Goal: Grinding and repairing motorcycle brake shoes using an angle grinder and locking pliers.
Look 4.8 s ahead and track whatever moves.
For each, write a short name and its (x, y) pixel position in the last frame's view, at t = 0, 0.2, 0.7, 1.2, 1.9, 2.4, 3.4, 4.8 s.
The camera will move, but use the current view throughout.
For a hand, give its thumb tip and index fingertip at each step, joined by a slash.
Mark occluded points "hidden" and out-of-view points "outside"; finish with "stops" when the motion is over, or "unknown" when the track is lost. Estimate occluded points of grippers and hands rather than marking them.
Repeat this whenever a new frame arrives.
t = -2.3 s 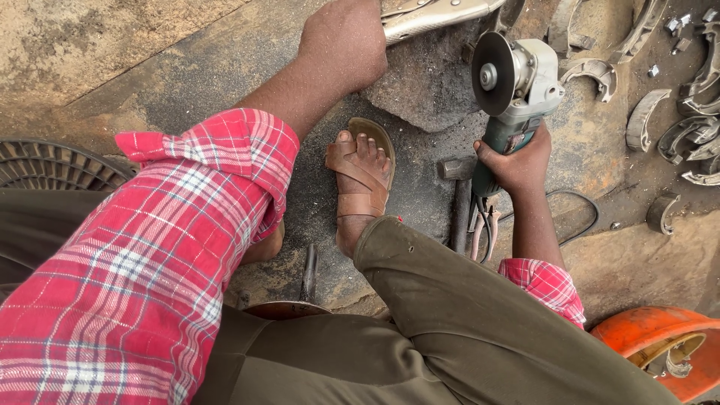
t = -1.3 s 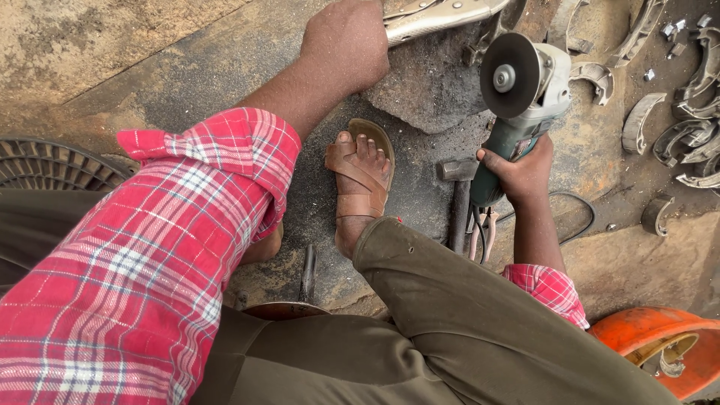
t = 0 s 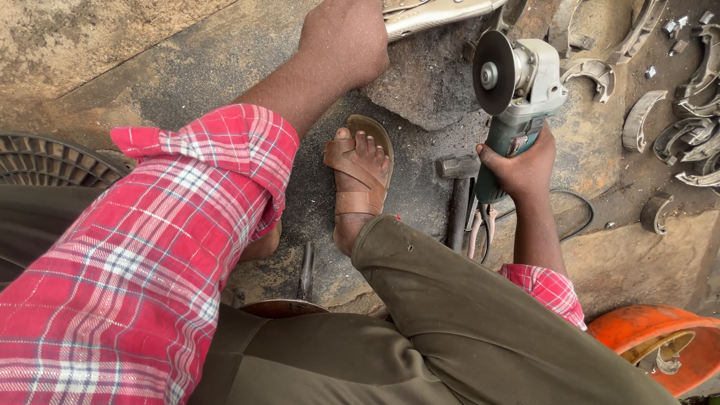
teal angle grinder: (515, 115) (515, 114) (516, 114) (522, 111) (526, 107) stops

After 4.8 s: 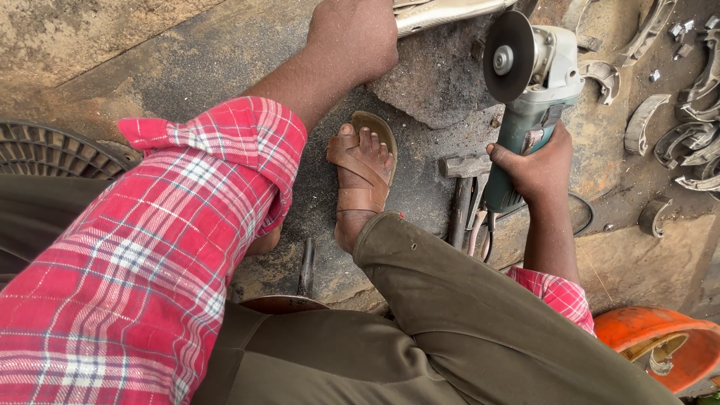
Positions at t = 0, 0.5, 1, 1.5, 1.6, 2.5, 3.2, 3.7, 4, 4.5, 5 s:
teal angle grinder: (533, 108) (532, 107) (532, 108) (530, 109) (530, 109) (540, 112) (530, 111) (529, 110) (527, 110) (523, 119) (523, 122)

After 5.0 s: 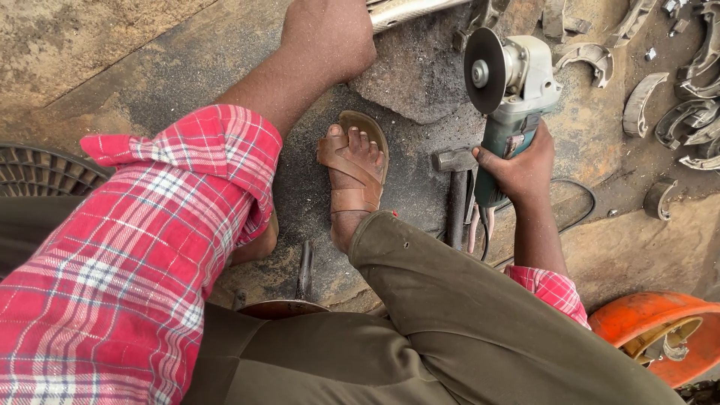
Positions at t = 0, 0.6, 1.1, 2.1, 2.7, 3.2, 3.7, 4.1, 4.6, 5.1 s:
teal angle grinder: (512, 114) (512, 106) (512, 105) (510, 113) (511, 111) (511, 110) (511, 109) (509, 109) (514, 124) (541, 173)
curved metal brake shoe: (487, 13) (477, 11) (481, 8) (490, 8) (490, 9) (485, 10) (488, 7) (486, 9) (492, 14) outside
left hand: (355, 44)/(348, 19) (356, 42)/(347, 23) (355, 45)/(349, 23) (355, 42)/(350, 9) (354, 42)/(346, 15) (353, 43)/(346, 23) (353, 46)/(346, 24) (353, 44)/(346, 24) (354, 41)/outside (355, 40)/outside
right hand: (477, 151)/(506, 123) (475, 145)/(504, 118) (475, 144)/(504, 117) (475, 151)/(504, 122) (475, 150)/(503, 123) (474, 149)/(503, 122) (474, 148)/(501, 122) (473, 149)/(501, 123) (486, 155)/(501, 134) (543, 190)/(518, 174)

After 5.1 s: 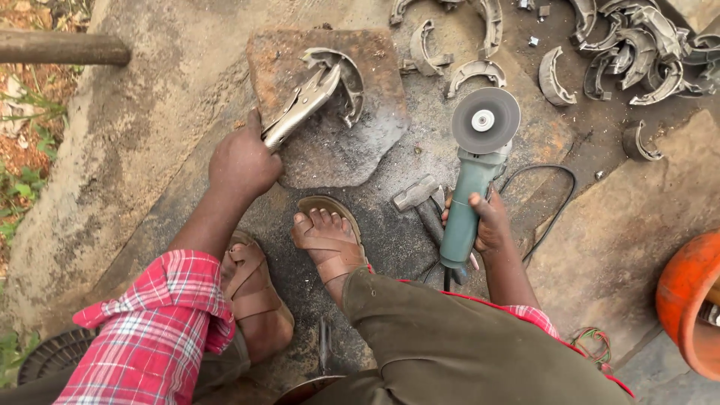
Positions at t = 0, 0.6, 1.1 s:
teal angle grinder: (476, 174) (499, 168) (501, 163)
right hand: (481, 190)/(462, 183) (490, 181)/(492, 178) (479, 181)/(496, 191)

